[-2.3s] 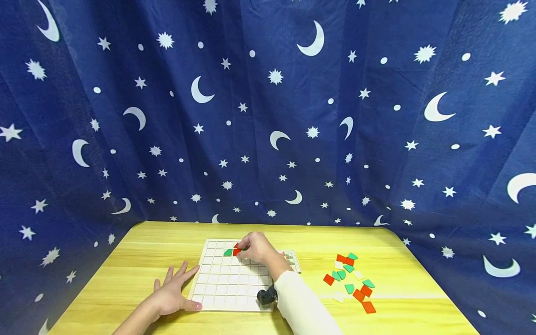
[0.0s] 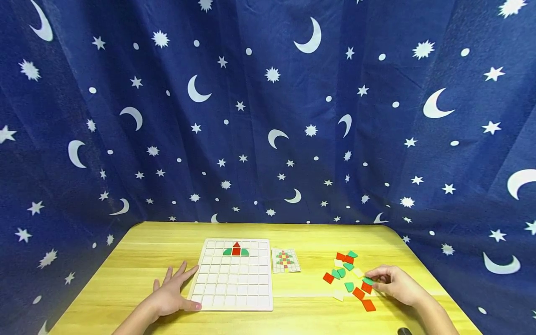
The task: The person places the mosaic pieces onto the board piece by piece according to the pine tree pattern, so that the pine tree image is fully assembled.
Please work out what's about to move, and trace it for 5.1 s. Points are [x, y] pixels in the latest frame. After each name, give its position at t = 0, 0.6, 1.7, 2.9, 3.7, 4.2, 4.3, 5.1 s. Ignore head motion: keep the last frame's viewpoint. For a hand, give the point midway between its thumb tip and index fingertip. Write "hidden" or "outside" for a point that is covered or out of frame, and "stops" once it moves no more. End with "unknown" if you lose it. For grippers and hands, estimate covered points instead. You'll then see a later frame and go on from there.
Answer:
green quarter-circle mosaic piece: [368, 281] [370, 281] [371, 283] [312, 274] [244, 266] [222, 264] [219, 263] [215, 260]
right hand: [378, 286] [380, 288] [381, 290] [320, 282] [251, 273] [227, 269] [224, 268] [219, 266]

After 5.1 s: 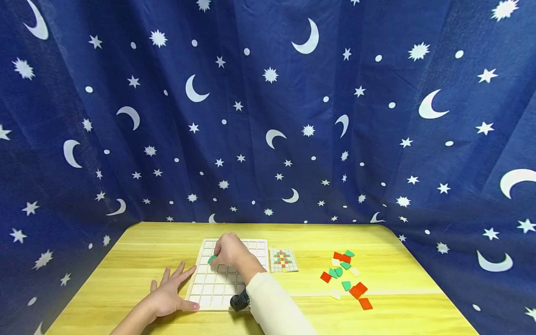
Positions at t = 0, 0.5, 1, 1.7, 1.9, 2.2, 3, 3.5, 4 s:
right hand: [217, 266] [220, 266] [219, 263] [256, 258] [274, 259] [309, 265] [368, 298] [377, 312] [376, 311]

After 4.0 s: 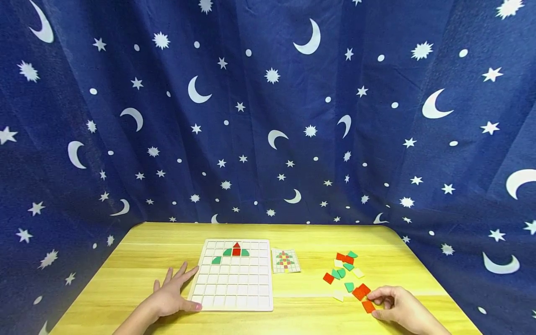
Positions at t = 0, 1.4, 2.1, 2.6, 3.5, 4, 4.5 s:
red square mosaic piece: [368, 306] [316, 297] [267, 276] [238, 263] [227, 258] stops
right hand: [379, 313] [324, 304] [273, 283] [243, 269] [231, 264] stops

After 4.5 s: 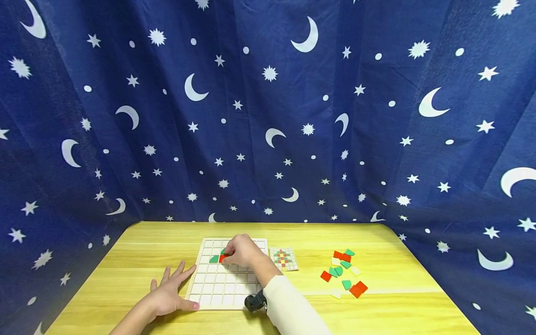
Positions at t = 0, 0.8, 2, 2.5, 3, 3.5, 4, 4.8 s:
green quarter-circle mosaic piece: [347, 285] hidden [347, 282] [348, 282] [348, 279] [330, 274] [289, 268] [252, 258]
right hand: [228, 263] [292, 255] [355, 288] [356, 288] [354, 286] [336, 281] [295, 274] [256, 263]

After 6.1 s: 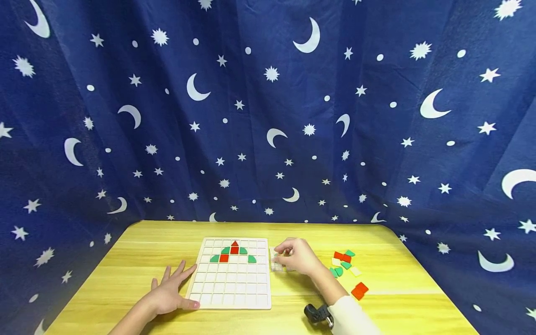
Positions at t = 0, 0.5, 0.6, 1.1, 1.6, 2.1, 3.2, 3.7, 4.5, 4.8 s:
red square mosaic piece: [362, 288] [362, 288] [362, 288] [362, 288] [362, 288] [362, 289] [348, 277] [302, 276] [251, 258] [245, 257]
right hand: [280, 259] [333, 274] [343, 279] [374, 293] [373, 292] [371, 292] [356, 284] [307, 282] [256, 265] [249, 262]

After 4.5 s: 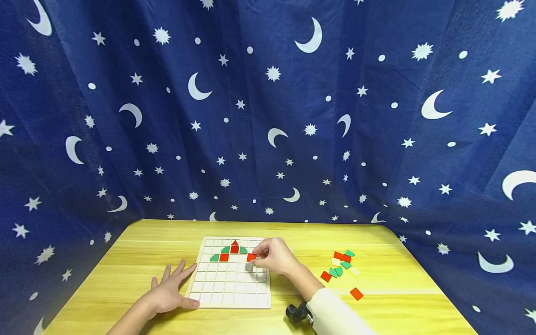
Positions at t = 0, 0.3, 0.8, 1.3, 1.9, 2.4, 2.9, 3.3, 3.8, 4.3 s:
right hand: [257, 265] [250, 262] [249, 261] [248, 262] [280, 264] [325, 287] [337, 297] [342, 300] [342, 301] [338, 295]

